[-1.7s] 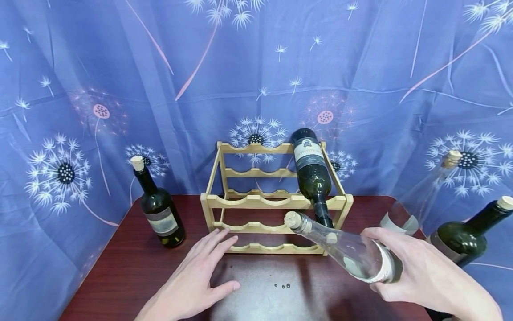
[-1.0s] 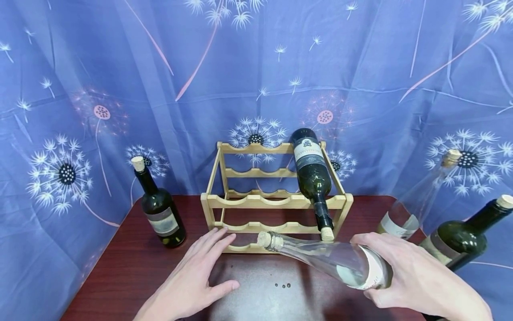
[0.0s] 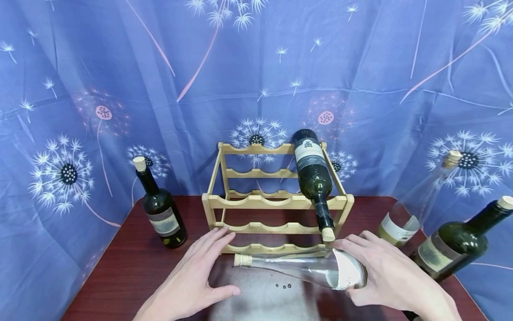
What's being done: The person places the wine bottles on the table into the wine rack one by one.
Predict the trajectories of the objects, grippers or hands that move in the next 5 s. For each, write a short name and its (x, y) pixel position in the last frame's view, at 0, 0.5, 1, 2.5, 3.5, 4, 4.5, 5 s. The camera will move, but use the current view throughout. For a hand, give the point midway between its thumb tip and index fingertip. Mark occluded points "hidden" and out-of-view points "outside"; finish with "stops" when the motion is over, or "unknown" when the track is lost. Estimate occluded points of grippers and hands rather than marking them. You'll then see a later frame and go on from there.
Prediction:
clear glass wine bottle with cork: (309, 267) (299, 267) (286, 271) (272, 279) (275, 273) (273, 272) (260, 274) (248, 267)
left hand: (239, 261) (242, 263) (250, 271) (256, 280) (249, 273) (243, 273) (231, 278) (219, 279)
right hand: (342, 271) (335, 272) (321, 274) (297, 278) (312, 272) (320, 271) (326, 268) (325, 265)

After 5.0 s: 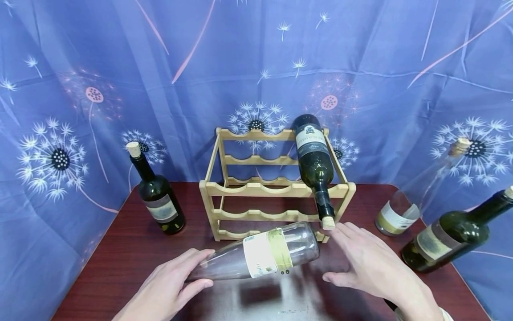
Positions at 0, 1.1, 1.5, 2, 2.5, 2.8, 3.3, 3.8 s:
clear glass wine bottle with cork: (247, 257) (249, 231) (250, 218) (255, 204) (265, 196) (268, 194) (276, 194) (276, 192)
left hand: (217, 268) (217, 255) (221, 246) (232, 238) (248, 236) (254, 235) (268, 237) (276, 232)

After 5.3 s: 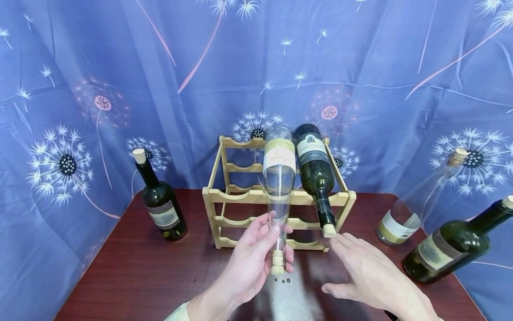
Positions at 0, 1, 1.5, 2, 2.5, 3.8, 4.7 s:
clear glass wine bottle with cork: (279, 183) (277, 174) stops
left hand: (281, 220) (281, 204) (278, 202) (276, 200) (279, 201) (265, 212) (253, 222)
right hand: (325, 268) (326, 270) (325, 265) (325, 267) (326, 270) (333, 257) (348, 233)

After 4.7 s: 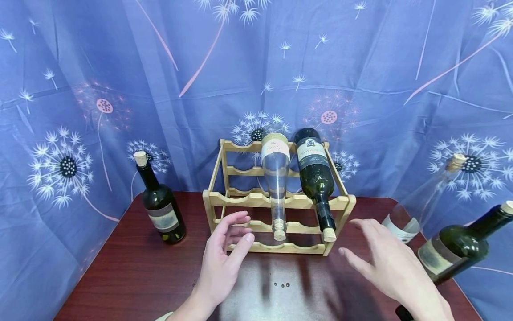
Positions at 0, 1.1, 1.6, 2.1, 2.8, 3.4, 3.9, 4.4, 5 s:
clear glass wine bottle with cork: (416, 205) (416, 205) (416, 205) (416, 205) (416, 205) (416, 205) (416, 205) (412, 202) (412, 195)
left hand: (253, 225) (250, 244) (246, 251) (245, 264) (243, 269) (247, 278) stops
right hand: (347, 237) (372, 208) (391, 203) (408, 202) (414, 211) (418, 214) (414, 213) (409, 210) (406, 206)

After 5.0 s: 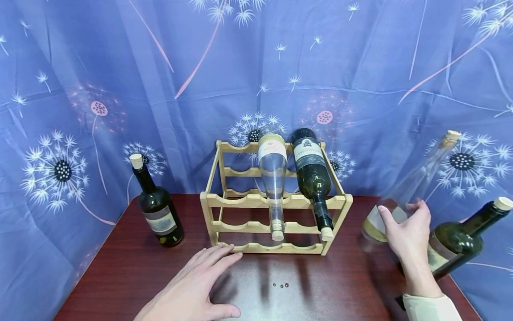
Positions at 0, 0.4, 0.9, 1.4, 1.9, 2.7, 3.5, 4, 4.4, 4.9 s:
clear glass wine bottle with cork: (407, 193) (404, 189) (398, 193) (388, 207) (370, 221) (349, 237) (324, 260) (314, 277) (310, 283) (287, 285)
right hand: (401, 204) (397, 204) (395, 207) (389, 220) (377, 234) (362, 248) (344, 268) (332, 280) (316, 284) (299, 284)

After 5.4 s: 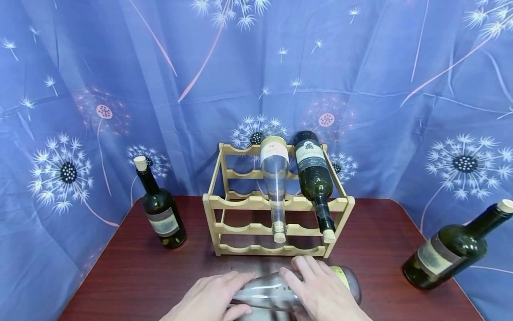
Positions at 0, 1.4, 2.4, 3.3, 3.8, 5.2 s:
clear glass wine bottle with cork: (277, 292) (271, 275) (247, 271) (223, 271) (208, 267) (194, 224)
left hand: (258, 293) (241, 278) (213, 277) (187, 285) (170, 285) (161, 260)
right hand: (292, 290) (316, 270) (322, 262) (346, 256) (351, 253) (352, 254)

